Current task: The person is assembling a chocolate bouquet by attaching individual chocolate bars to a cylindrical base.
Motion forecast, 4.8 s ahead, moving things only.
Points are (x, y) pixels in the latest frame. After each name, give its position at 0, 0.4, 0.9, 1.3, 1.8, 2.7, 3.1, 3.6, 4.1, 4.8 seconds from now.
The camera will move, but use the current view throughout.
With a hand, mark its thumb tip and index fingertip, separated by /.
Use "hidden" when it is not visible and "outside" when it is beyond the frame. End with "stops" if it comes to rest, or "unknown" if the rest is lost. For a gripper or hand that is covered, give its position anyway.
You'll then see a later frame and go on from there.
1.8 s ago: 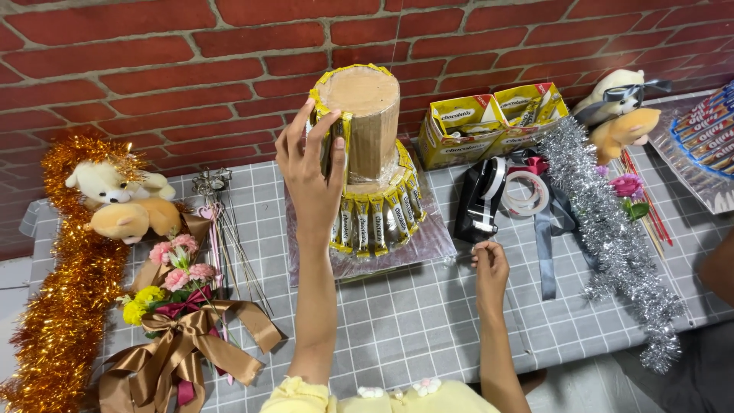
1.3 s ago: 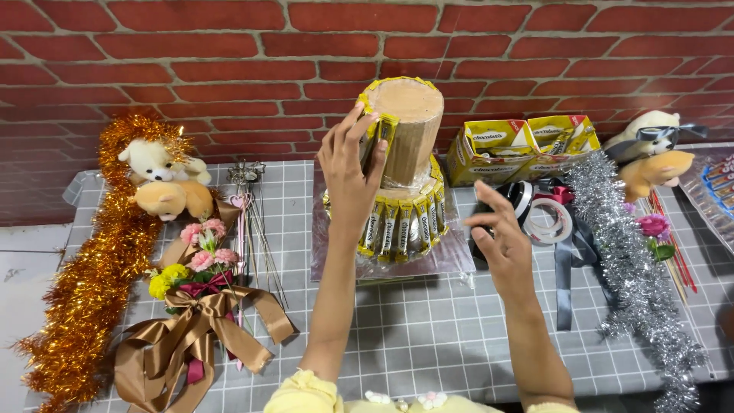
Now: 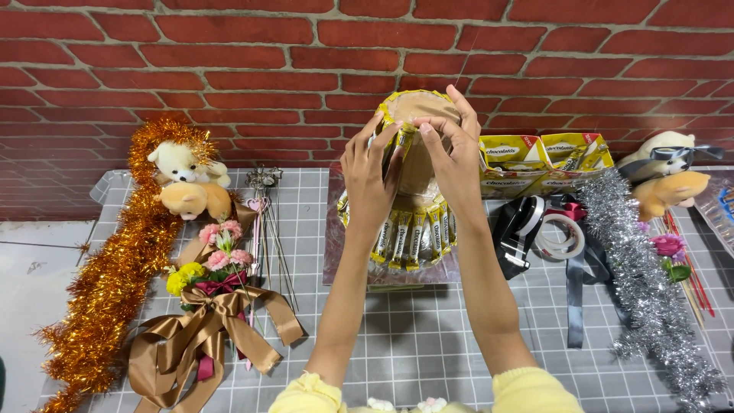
left hand: (401, 148)/(400, 124) (400, 148)/(407, 129) (397, 151)/(404, 130) (401, 184)/(394, 145) (407, 194)/(391, 149) (409, 195)/(381, 147) stops
right hand: (423, 127)/(413, 124) (427, 120)/(425, 117) (410, 132)/(406, 121) (404, 133)/(407, 119) (404, 136)/(408, 119) (377, 127)/(378, 105) (383, 110)/(396, 96) (385, 112)/(386, 95) (408, 120)/(406, 94) (422, 142)/(410, 122)

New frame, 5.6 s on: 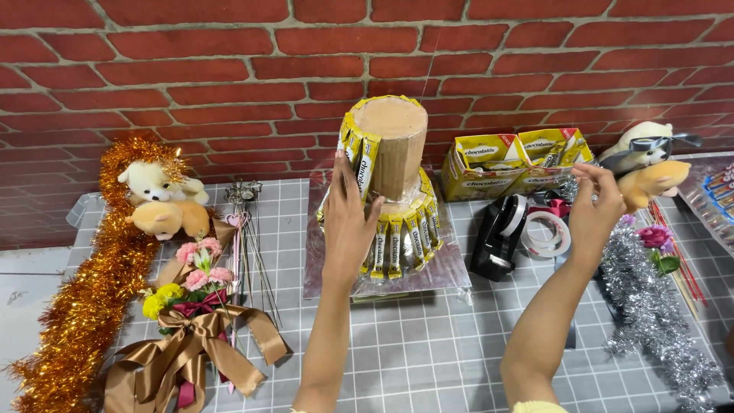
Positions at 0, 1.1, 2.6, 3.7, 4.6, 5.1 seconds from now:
yellow and white Chocolatos bar: hidden hidden (389, 218) (391, 180) (381, 174) (381, 171)
left hand: (384, 194)/(341, 156) (385, 192)/(342, 154) (364, 212)/(368, 198) (386, 213)/(382, 201) (382, 190)/(377, 168) (378, 189)/(373, 163)
right hand: (589, 180)/(577, 166) (540, 156)/(540, 158) (430, 219)/(419, 211) (396, 185)/(411, 166) (387, 180)/(394, 163) (393, 178)/(395, 158)

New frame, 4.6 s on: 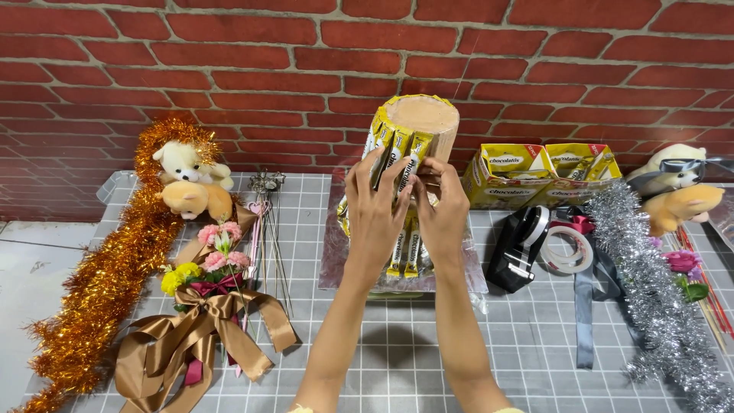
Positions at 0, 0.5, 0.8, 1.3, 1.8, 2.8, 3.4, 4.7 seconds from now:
left hand: (409, 185)/(407, 162) (405, 185)/(403, 157) (404, 183)/(394, 149) (413, 185)/(403, 153) (413, 184)/(406, 152) (409, 147)/(410, 130) (411, 155)/(408, 133) (418, 180)/(371, 135)
right hand: (415, 176)/(423, 159) (421, 175)/(425, 155) (422, 172)/(429, 149) (422, 156)/(431, 132) (413, 149)/(420, 128) (416, 157)/(419, 132) (415, 151)/(419, 132) (417, 159)/(420, 132)

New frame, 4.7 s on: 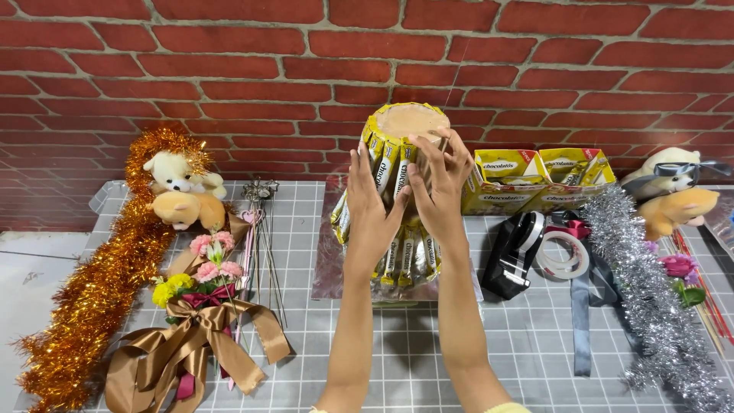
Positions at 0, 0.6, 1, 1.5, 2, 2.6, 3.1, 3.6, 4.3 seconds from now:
left hand: (410, 186)/(361, 142) (399, 166)/(400, 140) stops
right hand: (408, 165)/(411, 138) (410, 165)/(409, 136) (409, 166)/(410, 137) (412, 173)/(419, 136) (523, 237)/(524, 244) (526, 271)/(525, 273) (528, 273)/(524, 280) (521, 285)/(520, 290) (523, 291)/(524, 295)

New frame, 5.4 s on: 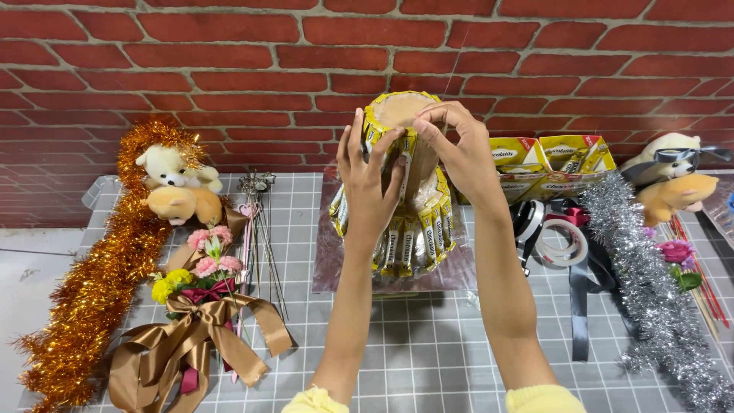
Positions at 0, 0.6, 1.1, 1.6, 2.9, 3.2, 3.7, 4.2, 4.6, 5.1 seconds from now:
left hand: (396, 162)/(401, 131) (398, 162)/(401, 131) (399, 160)/(399, 131) (398, 161)/(399, 131) (402, 164)/(399, 132) (400, 161)/(399, 132) (395, 162)/(389, 127) (403, 179)/(359, 129) (410, 180)/(347, 130) (406, 184)/(349, 135)
right hand: (417, 125)/(417, 128) (411, 126)/(413, 126) (412, 131)/(419, 126) (411, 126)/(407, 124) (406, 141)/(405, 126) (407, 141)/(405, 125) (427, 161)/(432, 125) (412, 190)/(446, 137) (407, 196)/(449, 138) (425, 198)/(456, 140)

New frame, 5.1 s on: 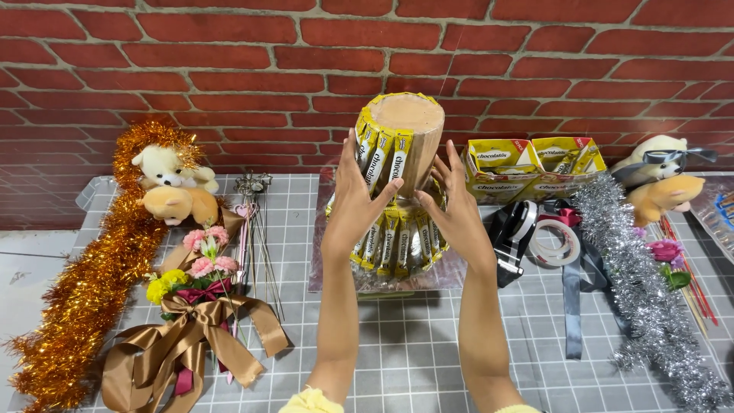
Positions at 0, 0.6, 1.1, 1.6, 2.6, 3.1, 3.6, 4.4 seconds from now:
yellow and white Chocolatos bar: hidden hidden hidden hidden hidden (599, 126) (469, 197) (450, 213)
left hand: (403, 179)/(347, 132) (417, 171)/(389, 124) (412, 164)/(401, 132) (412, 164)/(398, 127) (412, 162)/(400, 124) (415, 164)/(399, 126) (452, 227)/(447, 194) (444, 232)/(434, 215)
right hand: (422, 193)/(451, 137) (437, 193)/(446, 149) (430, 191)/(436, 154) (449, 187)/(449, 157) (536, 160)/(544, 161) (608, 115)/(597, 122) (497, 188)/(472, 184) (473, 187)/(463, 196)

